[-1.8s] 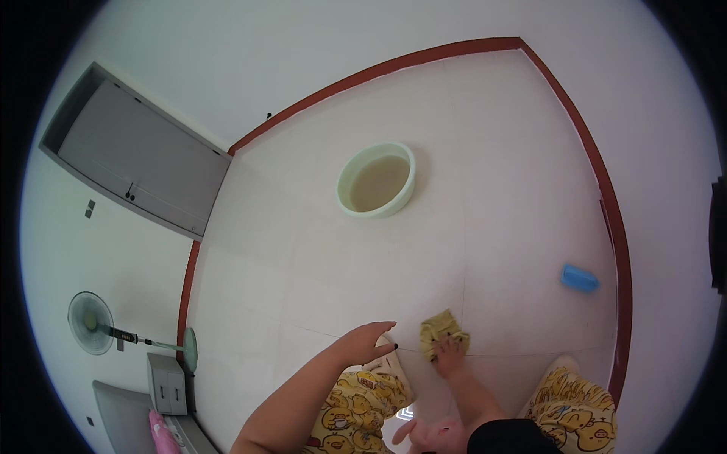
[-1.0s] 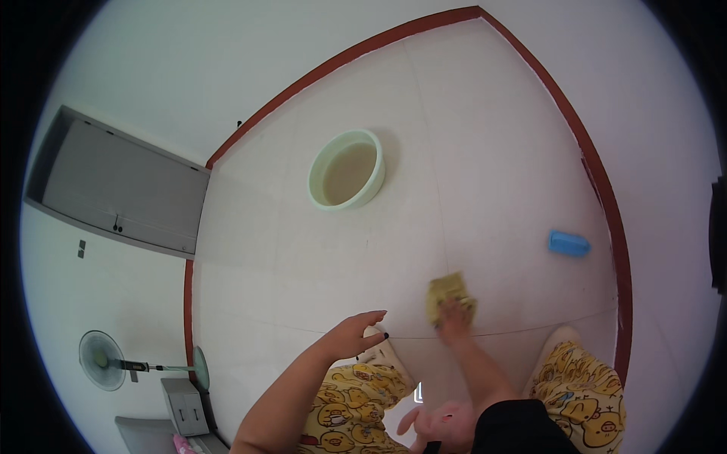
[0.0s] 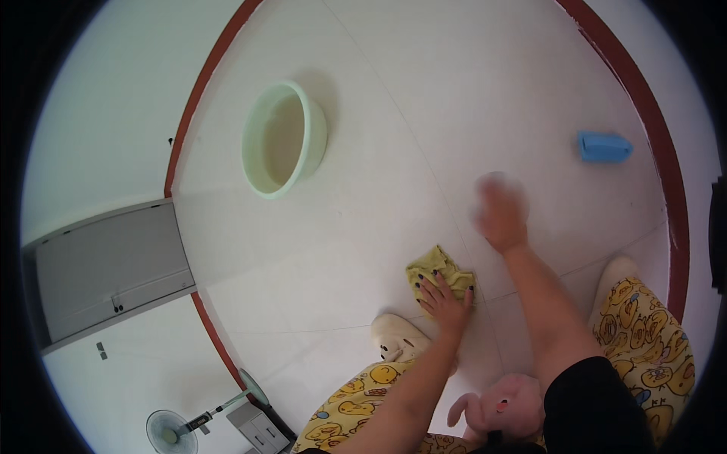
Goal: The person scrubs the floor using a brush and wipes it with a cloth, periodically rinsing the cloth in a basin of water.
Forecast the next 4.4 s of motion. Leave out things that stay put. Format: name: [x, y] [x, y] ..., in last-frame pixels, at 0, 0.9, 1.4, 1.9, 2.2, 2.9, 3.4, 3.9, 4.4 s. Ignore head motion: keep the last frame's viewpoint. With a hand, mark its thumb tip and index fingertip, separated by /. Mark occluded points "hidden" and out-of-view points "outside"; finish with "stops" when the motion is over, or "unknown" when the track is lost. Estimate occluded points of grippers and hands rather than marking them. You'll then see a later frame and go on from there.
yellow-green cloth: [440, 278] [360, 190] [336, 303] [325, 307] [318, 308] [348, 293] [428, 290] [428, 269] [404, 212]
left hand: [469, 290]/[434, 274] [385, 203]/[360, 179] [343, 297]/[323, 299] unknown
right hand: [482, 212]/[485, 186] [496, 228]/[498, 196] [496, 229]/[499, 199] [501, 228]/[502, 197] [505, 227]/[505, 197] [499, 220]/[501, 192] [489, 212]/[492, 186] [480, 219]/[483, 195] [476, 220]/[479, 196]

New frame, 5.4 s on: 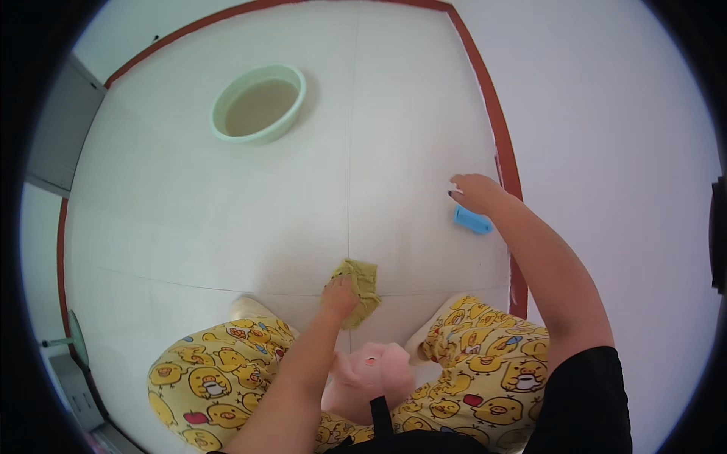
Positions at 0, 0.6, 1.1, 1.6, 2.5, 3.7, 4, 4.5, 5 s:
yellow-green cloth: [356, 289] [360, 292] [360, 292] [360, 292] [360, 292] [360, 292] [347, 290] [341, 287] [371, 255]
pale green plastic basin: [259, 104] [259, 104] [259, 104] [255, 93] [294, 129] [347, 204] stops
blue scrub brush: [473, 221] [473, 221] [473, 221] [473, 221] [484, 211] [498, 291] [494, 318] [507, 302] [507, 302]
left hand: [358, 299]/[347, 276] [321, 281]/[309, 264] [276, 159]/[271, 147] [260, 145]/[254, 133] [299, 171]/[307, 169] [342, 299]/[343, 270] [338, 326]/[331, 291] [335, 318]/[327, 288] [365, 285]/[355, 254]
right hand: [450, 196]/[452, 187] [501, 245]/[502, 234] [486, 248]/[485, 228] [499, 259]/[499, 241] [491, 233]/[494, 215] [495, 313]/[500, 305] [491, 336]/[502, 326] [462, 280]/[470, 266] [419, 267]/[418, 252]

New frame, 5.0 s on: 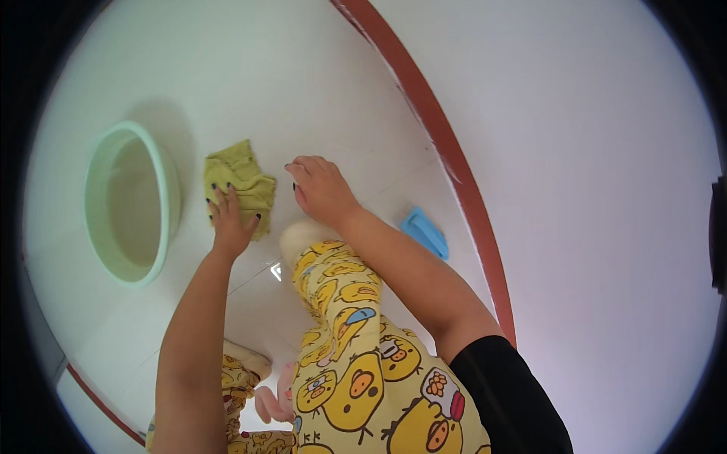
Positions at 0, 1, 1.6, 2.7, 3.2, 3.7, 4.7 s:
yellow-green cloth: [239, 187] [293, 74] [420, 133] [409, 100] [429, 139] [361, 128] [407, 134]
left hand: [252, 219]/[227, 187] [252, 261]/[222, 225] [249, 254]/[222, 221] unknown
right hand: [298, 190]/[290, 169] [274, 108]/[270, 78] [394, 154]/[406, 127] [381, 109]/[407, 73] [406, 147]/[428, 121] [340, 147]/[343, 116] [382, 146]/[401, 117]

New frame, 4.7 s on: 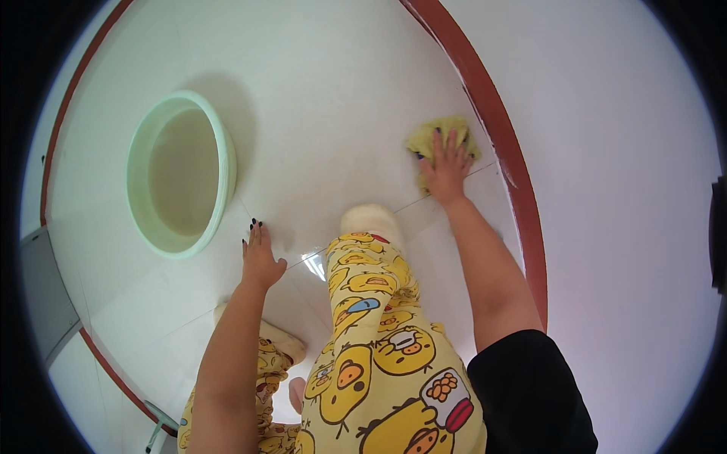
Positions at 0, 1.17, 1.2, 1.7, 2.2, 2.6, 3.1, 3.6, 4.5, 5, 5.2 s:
yellow-green cloth: [443, 148] [441, 157] [442, 156] [405, 151] [302, 206] [295, 212] [265, 269] [277, 286] [248, 273] [218, 232] [196, 223]
pale green plastic basin: [181, 175] [181, 175] [181, 175] [181, 175] [181, 175] [181, 175] [181, 175] [190, 145] [232, 180] [247, 205] [247, 205]
left hand: [279, 261]/[261, 225] [268, 261]/[248, 240] [268, 262]/[247, 241] [267, 262]/[245, 239] [314, 229]/[294, 196] [328, 232]/[310, 195] [276, 270]/[268, 252] [272, 285]/[269, 270] [245, 271]/[240, 255] [210, 228]/[211, 207] [193, 222]/[190, 196]
right hand: [419, 161]/[437, 132] [441, 186]/[439, 148] [441, 187]/[438, 149] [414, 182]/[409, 139] [321, 227]/[302, 197] [405, 183]/[399, 161] [388, 179]/[379, 163] [237, 149]/[247, 153] [316, 196]/[316, 198] [365, 217]/[363, 207] [363, 197]/[364, 181]

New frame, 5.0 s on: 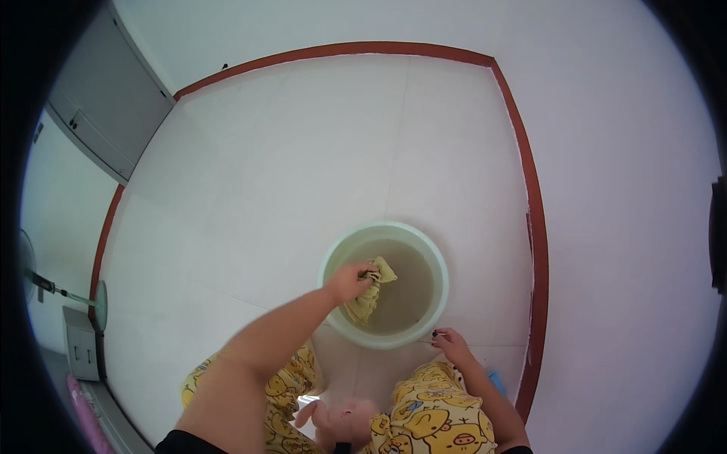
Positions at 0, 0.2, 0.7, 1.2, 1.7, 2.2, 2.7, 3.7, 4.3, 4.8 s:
yellow-green cloth: [369, 288] [367, 275] [369, 297] [374, 310] [375, 283] [381, 280] [393, 276] [386, 303] [394, 273] [382, 292]
left hand: [369, 283]/[374, 273] [369, 273]/[374, 260] [366, 312]/[368, 289] [359, 323]/[368, 304] [374, 301]/[368, 277] [384, 307]/[375, 294] [367, 284]/[368, 274] [365, 321]/[367, 320] [366, 275]/[364, 275] [357, 320]/[359, 315]
right hand: [436, 336]/[435, 332] [449, 323]/[451, 317] [406, 303]/[410, 288] [380, 321]/[388, 315] [379, 277]/[375, 276] [386, 273]/[381, 272] [417, 271]/[411, 266] [407, 316]/[410, 313] [419, 275]/[419, 276] [394, 323]/[398, 318]

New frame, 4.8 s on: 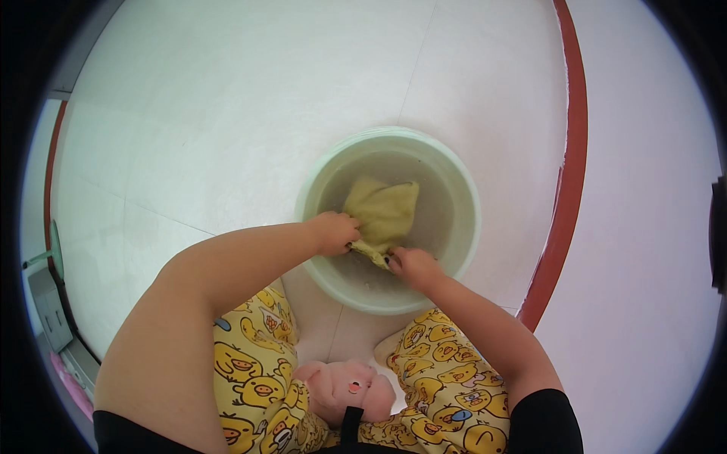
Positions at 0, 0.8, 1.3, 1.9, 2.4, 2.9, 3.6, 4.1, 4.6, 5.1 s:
yellow-green cloth: [382, 217] [396, 215] [413, 204] [404, 263] [424, 271] [429, 224] [435, 199] [408, 194] [421, 202] [390, 146]
left hand: [344, 251]/[347, 243] [391, 191]/[375, 185] [413, 182]/[397, 187] [414, 257]/[399, 251] [390, 193]/[389, 188] [416, 253]/[438, 194] [416, 194]/[418, 156] [417, 205]/[416, 138] [434, 183]/[425, 144] [428, 176]/[395, 139]
right hand: [392, 262]/[396, 253] [432, 226]/[441, 220] [411, 210]/[415, 207] [409, 264]/[439, 235] [441, 264]/[461, 234] [467, 289]/[491, 239] [453, 231]/[467, 205] [374, 240]/[424, 164] [372, 216]/[395, 177] [386, 179]/[393, 167]

